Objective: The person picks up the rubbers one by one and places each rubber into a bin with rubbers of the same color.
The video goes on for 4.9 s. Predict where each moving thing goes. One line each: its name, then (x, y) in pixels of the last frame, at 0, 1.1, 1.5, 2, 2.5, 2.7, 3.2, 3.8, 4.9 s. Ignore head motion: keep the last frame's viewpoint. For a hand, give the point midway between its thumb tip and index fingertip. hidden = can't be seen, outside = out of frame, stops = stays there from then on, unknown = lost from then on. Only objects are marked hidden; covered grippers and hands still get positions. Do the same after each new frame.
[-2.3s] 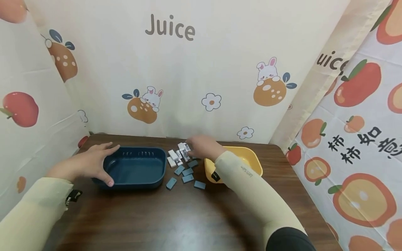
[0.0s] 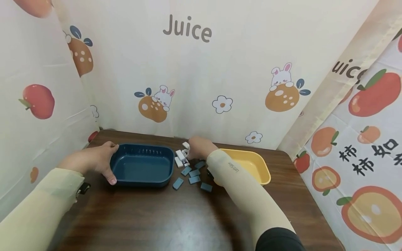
right hand: (190, 155) (126, 163) (123, 161) (116, 164) (123, 168) (127, 163) (169, 143) (184, 154) (182, 157)

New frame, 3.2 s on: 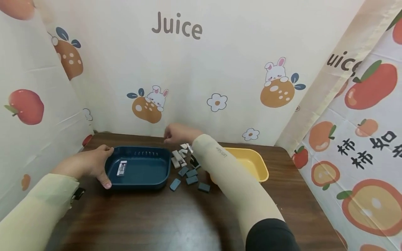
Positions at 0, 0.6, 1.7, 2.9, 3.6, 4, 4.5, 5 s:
white rectangular eraser: (177, 155) (177, 155) (177, 155) (172, 146) (144, 151) (132, 163) (128, 164) (129, 167)
right hand: (164, 144) (180, 154) (178, 157) (171, 148) (141, 154) (129, 165) (124, 166) (125, 169)

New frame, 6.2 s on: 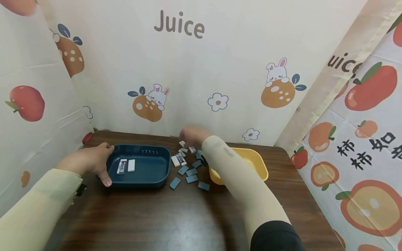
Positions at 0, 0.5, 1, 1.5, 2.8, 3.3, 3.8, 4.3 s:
white rounded eraser: (182, 144) (182, 144) (183, 145) (184, 144) (141, 156) (138, 162) (138, 164) (139, 165)
right hand: (182, 145) (181, 145) (182, 146) (185, 145) (141, 157) (135, 164) (134, 165) (137, 162)

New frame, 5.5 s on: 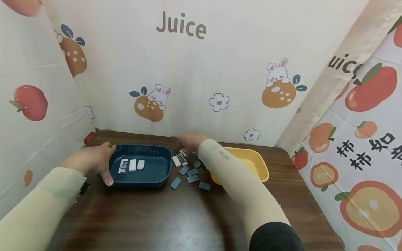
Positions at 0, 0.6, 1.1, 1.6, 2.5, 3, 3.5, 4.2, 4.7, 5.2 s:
white rectangular eraser: (176, 161) (176, 161) (176, 161) (175, 159) (149, 155) (144, 164) stops
right hand: (183, 153) (183, 154) (175, 163) (174, 160) (148, 156) (144, 166) (143, 166) (150, 153) (171, 149) (180, 160)

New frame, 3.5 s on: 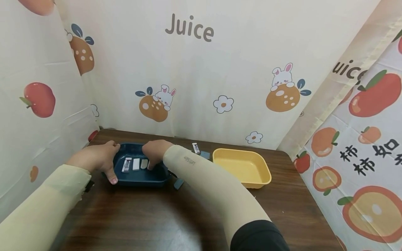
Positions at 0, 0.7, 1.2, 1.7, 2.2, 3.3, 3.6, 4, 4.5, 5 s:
white eraser with printed sleeve: (187, 161) (187, 161) (187, 161) (187, 161) (187, 160) (183, 151) (176, 143) (161, 155) (158, 163) (157, 166)
right hand: (147, 166) (155, 152) (175, 149) (184, 160) (184, 159) (182, 153) (173, 145) (159, 157) (156, 166) (157, 169)

